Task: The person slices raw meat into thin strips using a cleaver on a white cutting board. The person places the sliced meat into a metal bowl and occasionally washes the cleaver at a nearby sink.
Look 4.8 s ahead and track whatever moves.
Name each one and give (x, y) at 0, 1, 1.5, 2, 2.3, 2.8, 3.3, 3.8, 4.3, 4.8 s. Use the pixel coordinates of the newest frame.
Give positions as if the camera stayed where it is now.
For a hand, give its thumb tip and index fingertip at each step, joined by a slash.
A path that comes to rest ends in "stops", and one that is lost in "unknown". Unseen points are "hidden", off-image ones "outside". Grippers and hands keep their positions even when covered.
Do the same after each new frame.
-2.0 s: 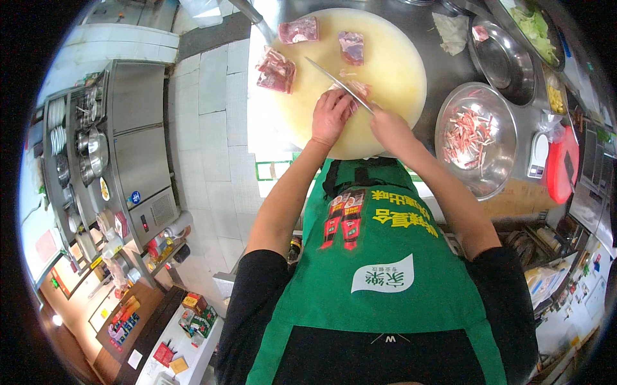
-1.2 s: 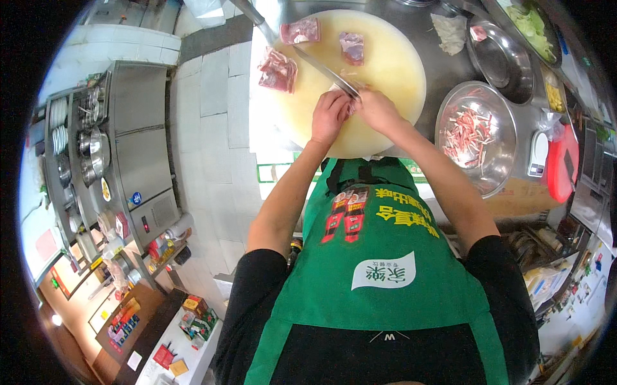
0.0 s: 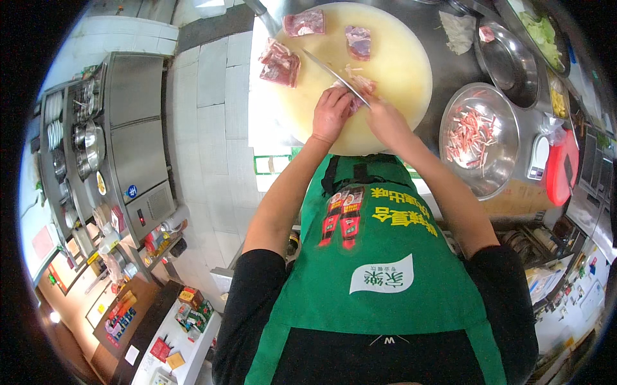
steel cleaver: (335, 76) (356, 87) (334, 70) (322, 68) (349, 97) (338, 76) (325, 68) (336, 86) (350, 104) (357, 110)
raw meat strips: (353, 92) (355, 92) (351, 89) (353, 88) (357, 95) (352, 93) (351, 88) (360, 95) stops
left hand: (348, 105)/(352, 96) (349, 107)/(350, 99) (348, 105)/(349, 98) (348, 106)/(349, 99) (347, 109)/(347, 101) (346, 108)/(346, 102) (346, 108)/(345, 102) stops
right hand: (370, 112)/(372, 108) (389, 127)/(391, 123) (363, 102)/(366, 100) (360, 106)/(362, 102) (385, 136)/(388, 132) (372, 111)/(374, 108) (354, 101)/(361, 102) (369, 123)/(373, 122) (380, 141)/(383, 138) (382, 145)/(386, 145)

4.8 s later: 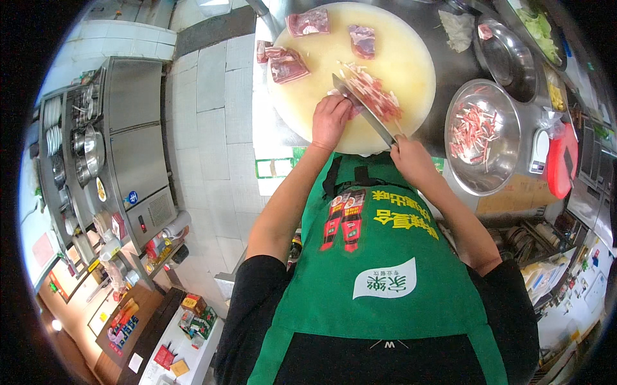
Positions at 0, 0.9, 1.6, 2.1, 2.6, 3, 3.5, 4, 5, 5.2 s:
steel cleaver: (363, 108) (342, 87) (349, 100) (345, 94) (340, 92) (333, 87) (330, 88) (350, 85) (399, 109) (390, 106)
raw meat strips: (369, 95) (365, 93) (368, 94) (368, 93) (369, 93) (370, 92) (371, 93) (370, 92) (364, 91) (353, 88)
left hand: (349, 109)/(349, 103) (346, 112)/(347, 105) (345, 112)/(345, 107) (343, 114)/(344, 109) (342, 115)/(344, 111) (341, 116)/(344, 111) (339, 116)/(341, 110) (338, 121)/(340, 115) (350, 91)/(345, 70) (347, 85)/(338, 60)
right hand: (390, 143)/(393, 143) (374, 121)/(378, 120) (381, 137)/(384, 134) (375, 130)/(380, 128) (371, 128)/(375, 127) (363, 124)/(368, 125) (362, 127)/(365, 127) (374, 119)/(383, 120) (386, 146)/(390, 151) (377, 145)/(379, 150)

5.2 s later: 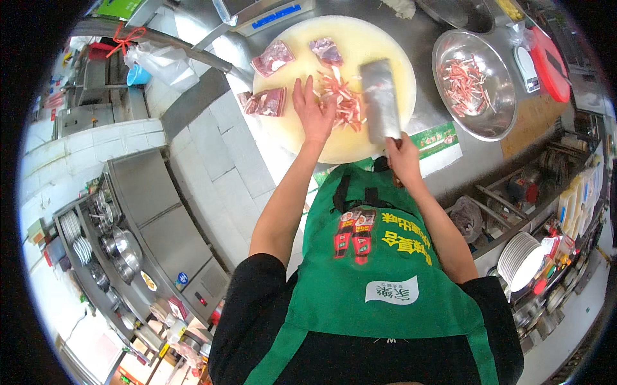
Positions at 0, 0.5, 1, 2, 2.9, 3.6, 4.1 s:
steel cleaver: (381, 100) (356, 108) (347, 101) (501, 114) (420, 91) (332, 108) (525, 108)
raw meat strips: (341, 99) (346, 104) (334, 88) (467, 85) stops
left hand: (335, 99)/(315, 81) (357, 118)/(341, 91) (354, 96)/(347, 76) (369, 86)/(368, 71) (315, 92)/(299, 81) (330, 101)/(310, 90) (469, 73)/(475, 66)
right hand: (388, 141)/(391, 144) (359, 146)/(363, 149) (362, 144)/(364, 144) (495, 152)/(494, 154) (427, 128)/(427, 130) (357, 146)/(358, 143) (520, 143)/(521, 140)

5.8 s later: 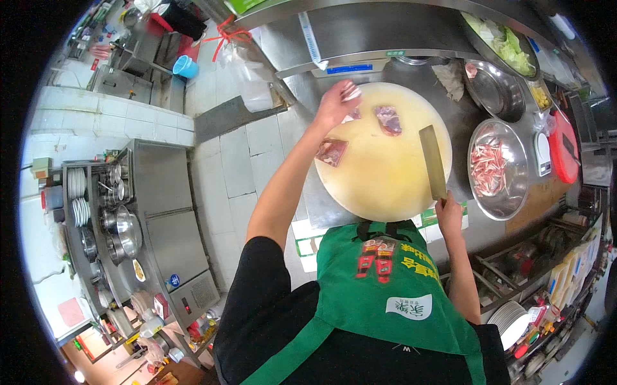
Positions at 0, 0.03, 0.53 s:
left hand: (357, 99)/(349, 84) (362, 97)/(355, 82) (337, 129)/(329, 98)

